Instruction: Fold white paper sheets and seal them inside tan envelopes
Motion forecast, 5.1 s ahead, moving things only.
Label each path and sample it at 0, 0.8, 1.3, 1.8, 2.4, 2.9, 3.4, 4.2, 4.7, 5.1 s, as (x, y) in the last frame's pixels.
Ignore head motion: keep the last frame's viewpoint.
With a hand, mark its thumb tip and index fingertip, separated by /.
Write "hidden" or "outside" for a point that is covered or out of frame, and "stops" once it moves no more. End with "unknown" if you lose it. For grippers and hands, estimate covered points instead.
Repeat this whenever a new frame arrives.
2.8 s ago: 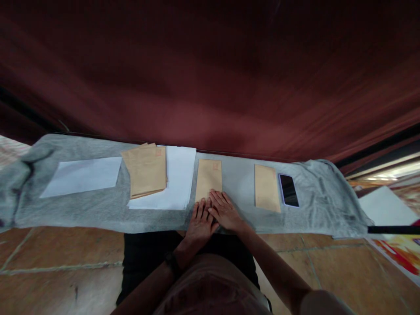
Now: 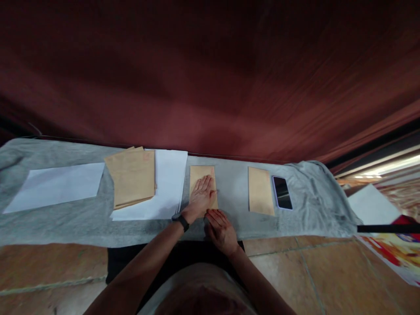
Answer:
left hand: (214, 192)/(213, 180) (217, 192)/(217, 181) (217, 203)/(217, 190) (216, 219)/(220, 206) (215, 233)/(217, 219) (215, 236)/(219, 217) (215, 236)/(216, 222) (215, 236)/(219, 218) stops
right hand: (210, 227)/(205, 215) (211, 227)/(205, 218) (213, 229)/(207, 226) (222, 222)/(214, 227) (206, 203)/(202, 193) (202, 190)/(202, 176) (200, 208)/(194, 199) (197, 186)/(195, 176) (201, 192)/(201, 181) (208, 199)/(207, 187)

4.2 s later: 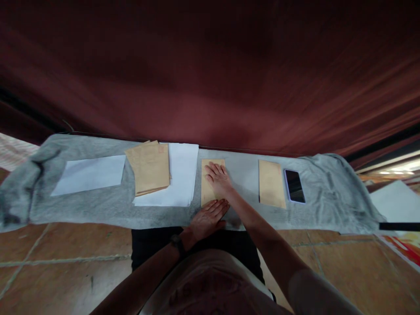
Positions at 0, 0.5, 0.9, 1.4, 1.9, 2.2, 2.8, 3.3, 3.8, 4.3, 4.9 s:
left hand: (225, 223)/(229, 207) (226, 224)/(228, 207) (224, 223)/(226, 208) (217, 225)/(219, 206) (220, 224)/(219, 204) (223, 212)/(222, 196) (227, 183)/(225, 170) (227, 187)/(226, 174) (227, 194)/(227, 182) (225, 212)/(226, 195) (217, 218)/(216, 199)
right hand: (207, 177)/(206, 167) (212, 183)/(211, 172) (218, 189)/(217, 178) (221, 213)/(219, 198) (222, 220)/(219, 205) (222, 219)/(219, 204) (222, 217)/(219, 203) (222, 217)/(218, 203) (222, 217)/(219, 204) (223, 217)/(219, 205) (224, 210)/(223, 199)

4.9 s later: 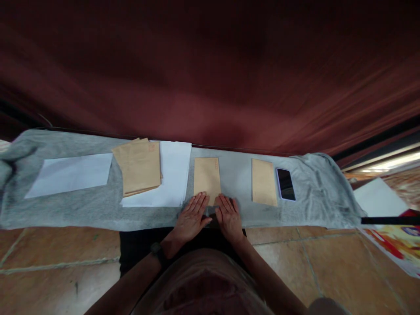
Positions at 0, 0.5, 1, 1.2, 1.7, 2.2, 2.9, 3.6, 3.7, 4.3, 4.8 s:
left hand: (209, 217)/(209, 198) (209, 216)/(208, 199) (209, 217)/(207, 198) (208, 217)/(204, 198) (207, 217)/(202, 197) (218, 196)/(217, 183) (219, 182)/(215, 169) (211, 187)/(205, 173) (210, 188)/(204, 174) (206, 198)/(202, 183) (214, 214)/(216, 200)
right hand: (217, 209)/(215, 198) (206, 195)/(208, 183) (211, 185)/(215, 174) (213, 187)/(217, 176) (218, 192)/(221, 180) (220, 198)/(219, 186) stops

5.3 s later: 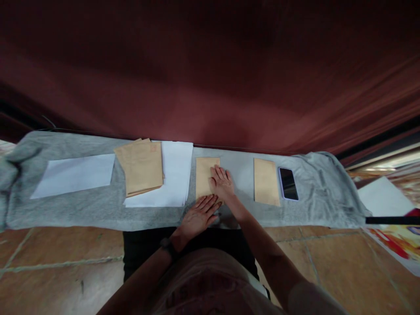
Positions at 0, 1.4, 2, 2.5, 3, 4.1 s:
left hand: (217, 217)/(221, 204) (209, 215)/(214, 205) (209, 208)/(216, 202) (207, 209)/(214, 199) (210, 209)/(218, 198) (215, 215)/(220, 199)
right hand: (212, 179)/(212, 169) (224, 204)/(223, 194) (223, 198)/(220, 195) (215, 200)/(212, 199) (226, 202)/(228, 201) (223, 205)/(223, 206)

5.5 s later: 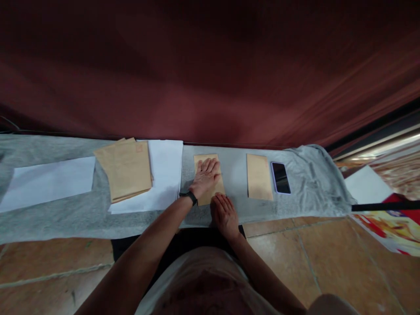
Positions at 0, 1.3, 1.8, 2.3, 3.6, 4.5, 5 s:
tan envelope: (209, 178) (210, 176) (200, 176) (194, 188) (191, 188) (195, 186) (199, 187)
left hand: (218, 176)/(219, 164) (202, 203)/(209, 191) (201, 194)/(203, 190) (202, 210)/(203, 205) (195, 217)/(198, 220) unknown
right hand: (217, 211)/(212, 198) (211, 194)/(209, 195) (202, 202)/(199, 186) (191, 204)/(187, 199) (192, 199)/(191, 186) (201, 209)/(200, 194) (197, 219)/(198, 200)

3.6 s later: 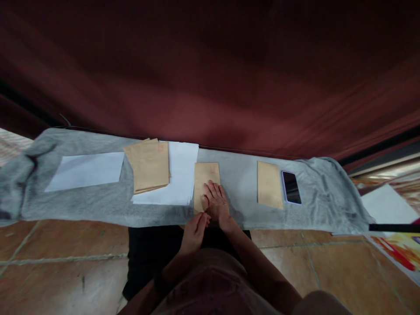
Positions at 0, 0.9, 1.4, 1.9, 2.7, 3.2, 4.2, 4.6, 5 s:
tan envelope: (207, 186) (210, 184) (213, 185) (261, 172) (272, 183) stops
white paper sheet: (173, 173) (173, 173) (173, 173) (173, 173) (173, 173) (173, 173) (201, 188) (222, 189) (225, 191)
right hand: (204, 198)/(204, 186) (213, 208)/(212, 194) (207, 217)/(210, 199) (269, 192)/(263, 200) (269, 200)/(267, 205) (247, 202)/(247, 205) (229, 193)/(223, 198) (239, 201)/(238, 202) (248, 202)/(243, 198)

